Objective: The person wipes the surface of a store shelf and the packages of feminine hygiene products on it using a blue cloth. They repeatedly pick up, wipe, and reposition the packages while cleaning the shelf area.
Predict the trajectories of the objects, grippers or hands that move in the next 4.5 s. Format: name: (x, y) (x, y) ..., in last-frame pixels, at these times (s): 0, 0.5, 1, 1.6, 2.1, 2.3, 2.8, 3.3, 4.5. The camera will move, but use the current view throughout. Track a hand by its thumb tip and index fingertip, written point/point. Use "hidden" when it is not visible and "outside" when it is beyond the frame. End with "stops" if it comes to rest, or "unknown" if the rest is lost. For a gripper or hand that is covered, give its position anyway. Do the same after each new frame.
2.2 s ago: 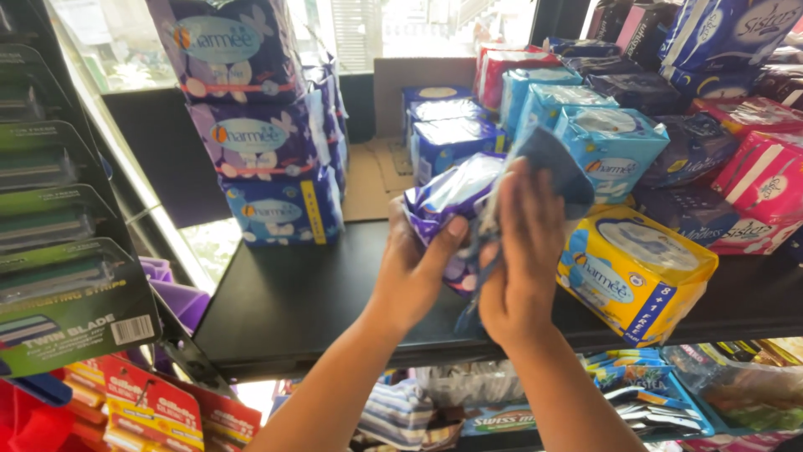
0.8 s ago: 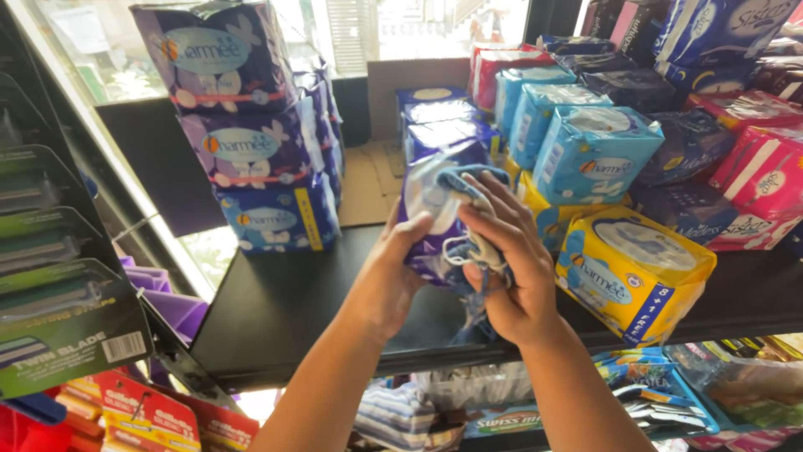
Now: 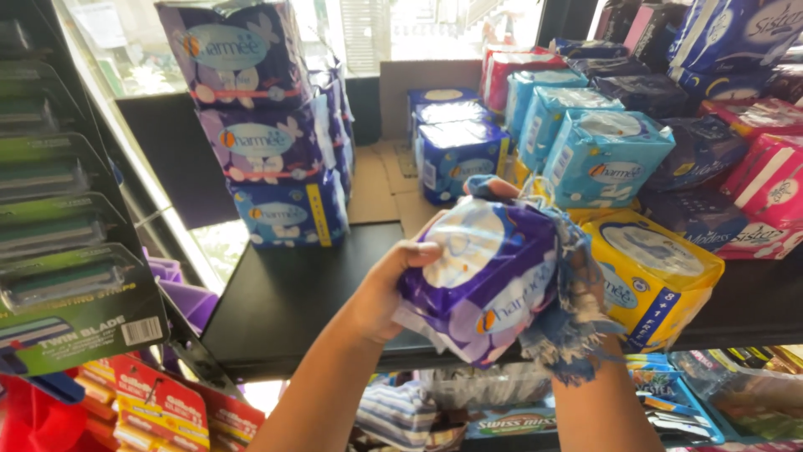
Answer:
purple Charmee pad pack: (479, 276) (430, 202) (448, 231) (452, 270) (462, 222) (461, 211) (475, 216) (469, 211) (475, 227)
frayed blue cloth: (567, 295) (508, 250) (480, 240) (504, 272) (514, 273) (510, 277) (501, 290) (495, 228) (526, 282)
left hand: (430, 253)/(472, 219) (396, 219)/(393, 168) (446, 252)/(430, 183) (447, 300)/(460, 228) (486, 279)/(419, 183) (449, 250)/(371, 164) (452, 257)/(401, 171) (470, 271)/(435, 179) (463, 247)/(427, 186)
right hand: (555, 224)/(482, 194) (497, 179)/(457, 166) (492, 214)/(498, 170) (501, 217)/(481, 186) (513, 217)/(507, 174) (536, 207)/(511, 172) (529, 215)/(533, 182) (457, 277)/(466, 243) (531, 221)/(510, 213)

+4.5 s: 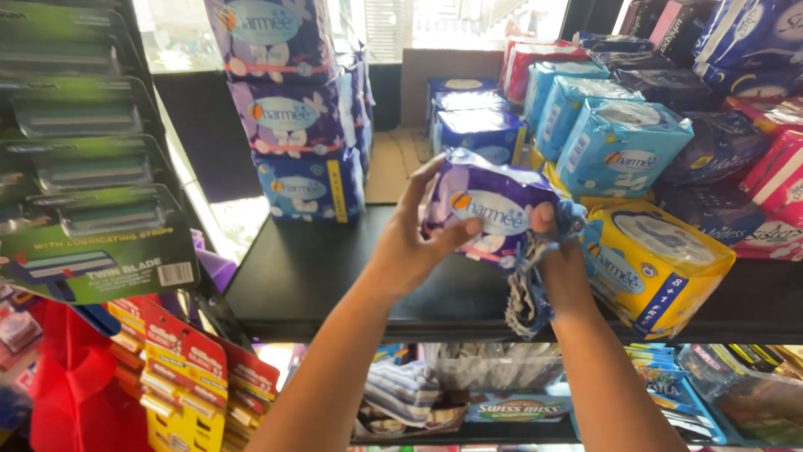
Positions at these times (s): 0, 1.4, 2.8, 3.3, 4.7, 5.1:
purple Charmee pad pack: (489, 211) (392, 126) outside (265, 5) (312, 48) (312, 48)
frayed blue cloth: (537, 270) (430, 234) (308, 83) (319, 89) (498, 169) (494, 204)
left hand: (477, 228)/(444, 166) (273, 133)/(282, 111) (114, 245)/(125, 210) (134, 3)/outside (451, 117)/(440, 84) (478, 173)/(449, 141)
right hand: (547, 207)/(525, 200) (385, 183)/(391, 143) (247, 11)/(252, 3) (256, 39)/(283, 32) (519, 136)/(514, 125) (511, 161)/(537, 136)

